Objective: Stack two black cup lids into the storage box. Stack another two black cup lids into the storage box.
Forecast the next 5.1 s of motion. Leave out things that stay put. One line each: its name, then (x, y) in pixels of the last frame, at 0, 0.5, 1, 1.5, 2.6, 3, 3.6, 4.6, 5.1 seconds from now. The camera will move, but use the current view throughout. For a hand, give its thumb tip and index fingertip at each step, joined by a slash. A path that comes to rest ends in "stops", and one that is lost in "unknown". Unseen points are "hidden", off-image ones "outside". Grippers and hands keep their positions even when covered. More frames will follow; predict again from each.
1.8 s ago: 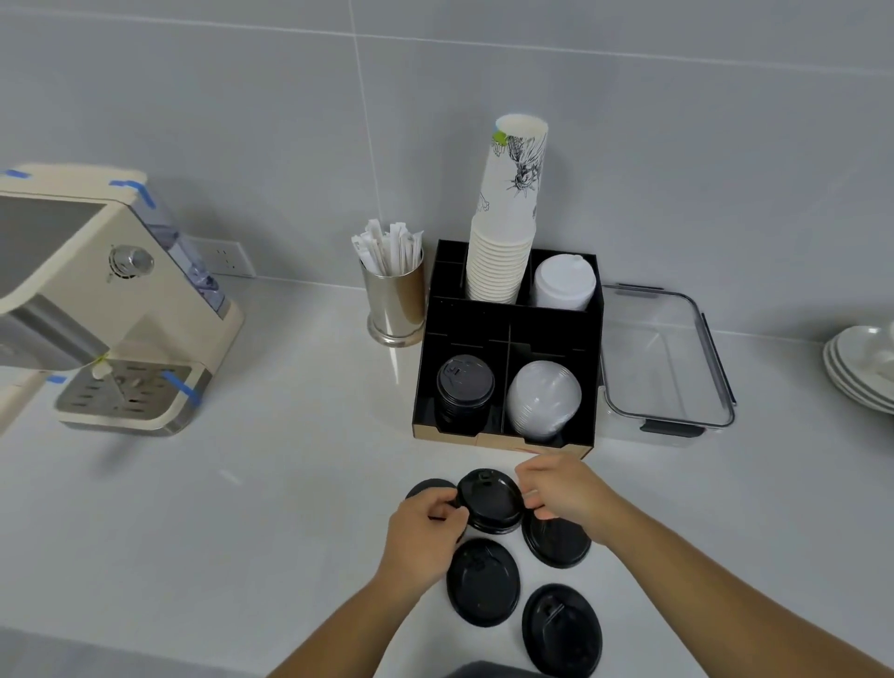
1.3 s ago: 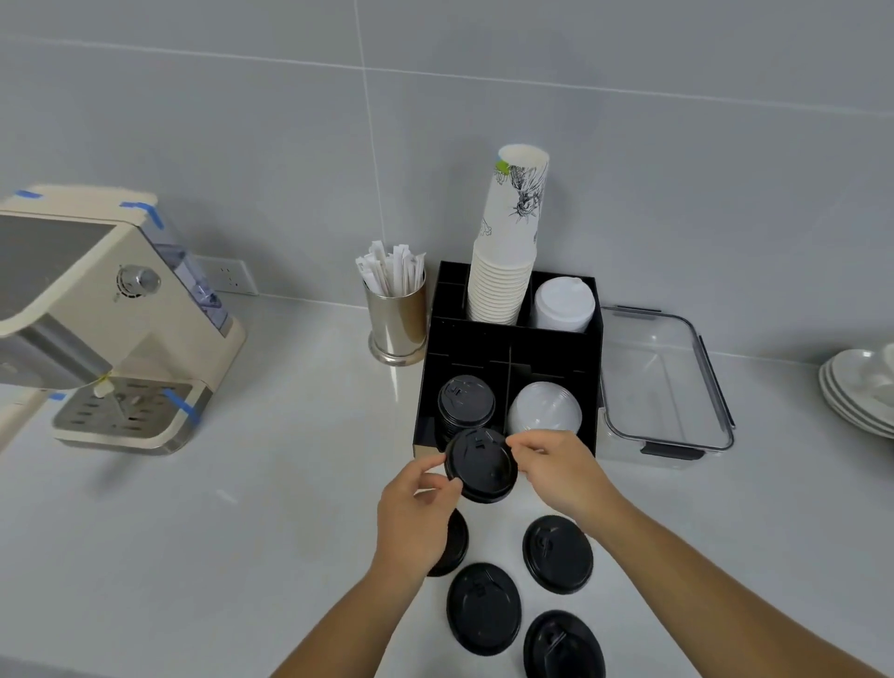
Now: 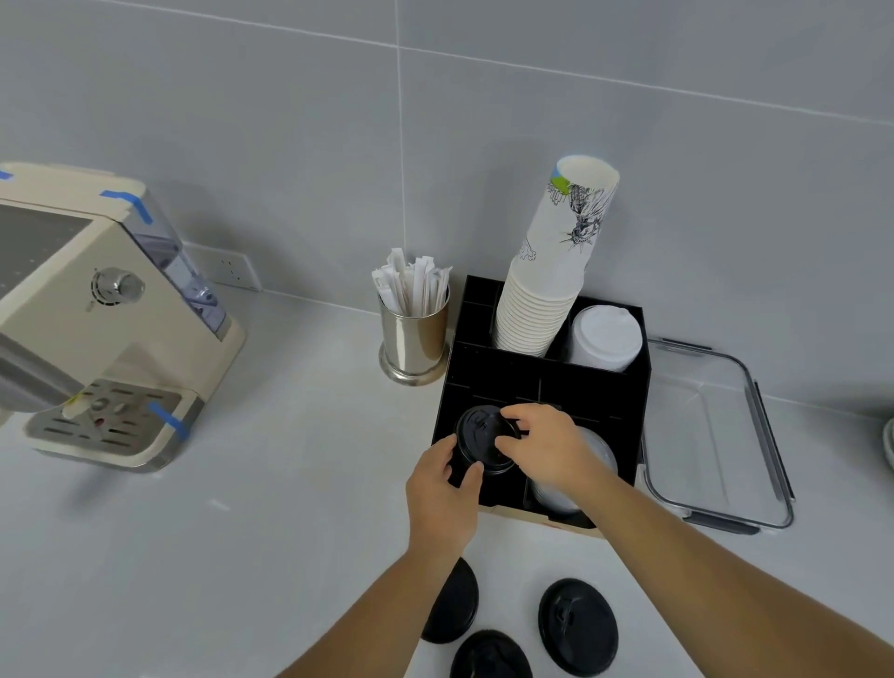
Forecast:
black cup lid: (446, 598) (446, 598) (446, 598) (446, 598) (436, 591) (437, 563) (483, 459) (486, 436) (484, 435)
left hand: (479, 465)/(476, 430) (466, 456)/(469, 435) (460, 469)/(474, 462) (434, 459)/(442, 454) (400, 599)/(424, 601) (397, 559)/(419, 548) (452, 465)/(453, 444) (456, 454)/(475, 427) (460, 454)/(464, 424)
right hand: (498, 436)/(497, 410) (477, 460)/(487, 424) (479, 465)/(490, 423) (490, 461)/(495, 422) (465, 583)/(463, 583) (465, 555)/(448, 548) (502, 465)/(498, 441) (506, 448)/(500, 420) (502, 443)/(512, 446)

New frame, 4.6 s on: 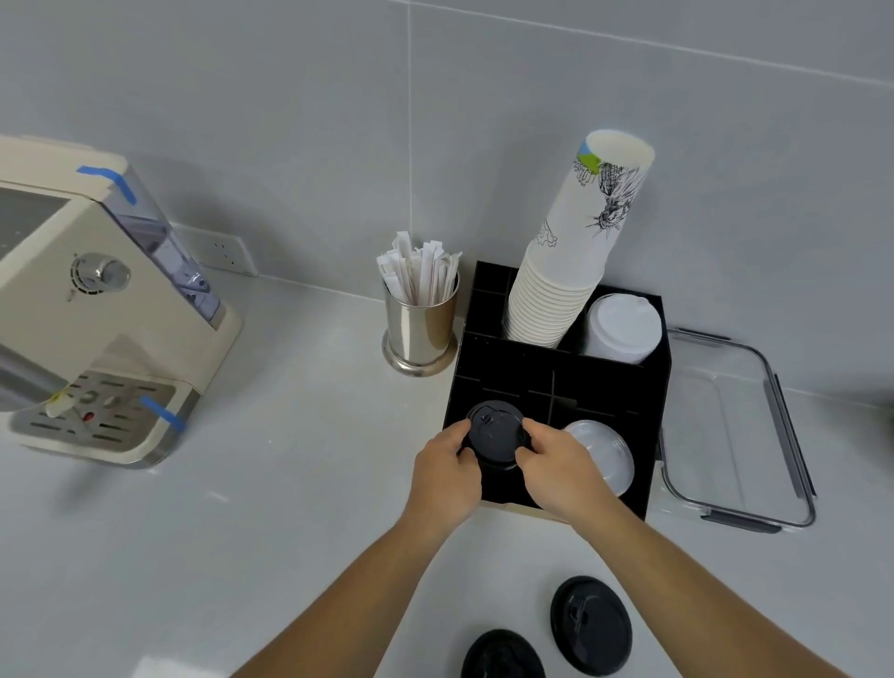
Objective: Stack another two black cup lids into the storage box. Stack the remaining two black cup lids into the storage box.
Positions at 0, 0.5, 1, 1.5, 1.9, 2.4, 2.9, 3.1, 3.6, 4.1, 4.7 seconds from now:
black cup lid: (503, 663) (503, 663) (503, 663) (503, 663) outside (502, 677) (503, 606) (503, 566) (515, 472) (496, 431) (492, 426)
left hand: (467, 451)/(487, 422) (472, 451)/(475, 419) (462, 536)/(456, 505) outside outside outside (481, 648)/(476, 603) (481, 606)/(479, 562) (498, 502)/(487, 477) (472, 442)/(497, 494) (464, 436)/(493, 493)
right hand: (520, 445)/(512, 414) (516, 441)/(525, 442) (559, 500)/(561, 506) (565, 646)/(553, 616) outside/(557, 672) outside (550, 624)/(525, 611) (549, 591)/(523, 567) (534, 474)/(534, 440) (487, 463)/(510, 408) (482, 452)/(504, 421)

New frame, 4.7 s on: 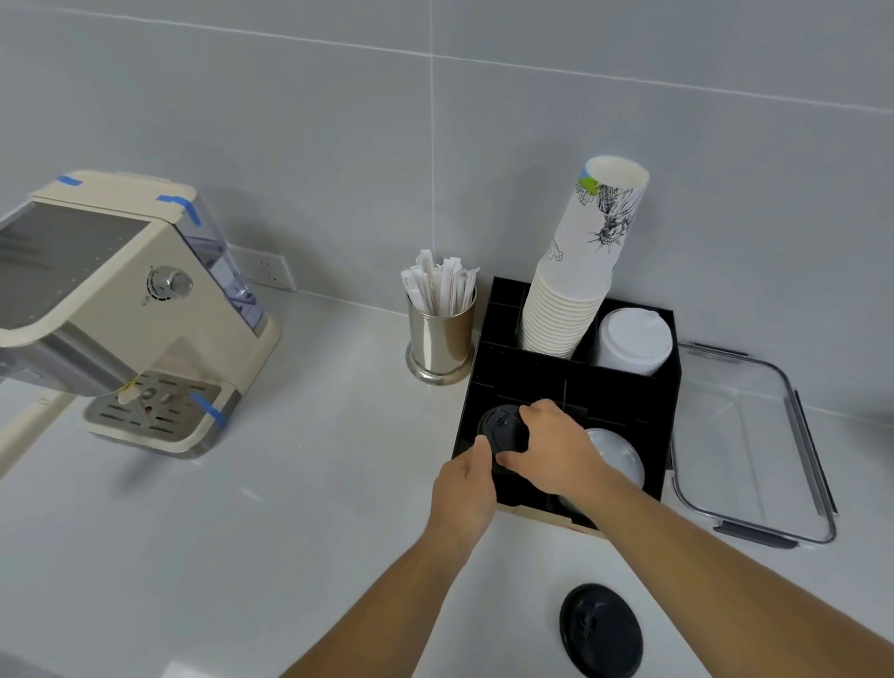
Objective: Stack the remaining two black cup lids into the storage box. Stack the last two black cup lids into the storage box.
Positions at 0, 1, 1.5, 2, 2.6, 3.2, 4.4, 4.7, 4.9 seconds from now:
black cup lid: (601, 632) (601, 632) (605, 633) (603, 632) (589, 563) (529, 459) (510, 432) stops
left hand: (476, 436)/(501, 489) (537, 556)/(542, 547) (587, 625)/(575, 619) (581, 635)/(582, 610) (565, 568)/(565, 542) (498, 465)/(497, 439) (480, 448)/(495, 416) (481, 447)/(490, 421) (479, 436)/(478, 409)
right hand: (494, 454)/(516, 427) (638, 531)/(630, 499) (668, 638)/(651, 611) (656, 650)/(635, 626) (651, 576)/(627, 549) (576, 470)/(566, 473) (542, 453)/(546, 456) (549, 444)/(563, 467) (564, 444)/(565, 446)

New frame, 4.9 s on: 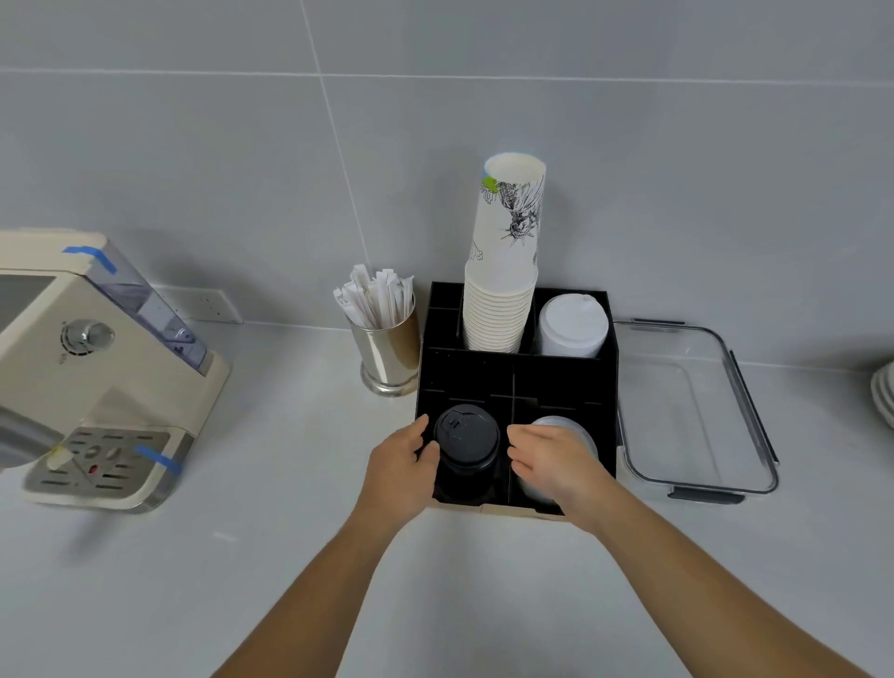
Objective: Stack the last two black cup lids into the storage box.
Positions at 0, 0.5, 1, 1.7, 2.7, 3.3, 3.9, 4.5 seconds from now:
black cup lid: outside outside outside outside outside (523, 579) (477, 466) (465, 432)
left hand: (431, 443)/(429, 416) (436, 543)/(442, 529) outside outside outside (492, 585)/(502, 563) (433, 486)/(449, 455) (429, 452)/(435, 428)
right hand: (510, 438)/(517, 439) (561, 503)/(556, 510) (638, 637)/(625, 633) outside outside (556, 578)/(549, 552) (506, 467)/(509, 473) (485, 430)/(486, 415)

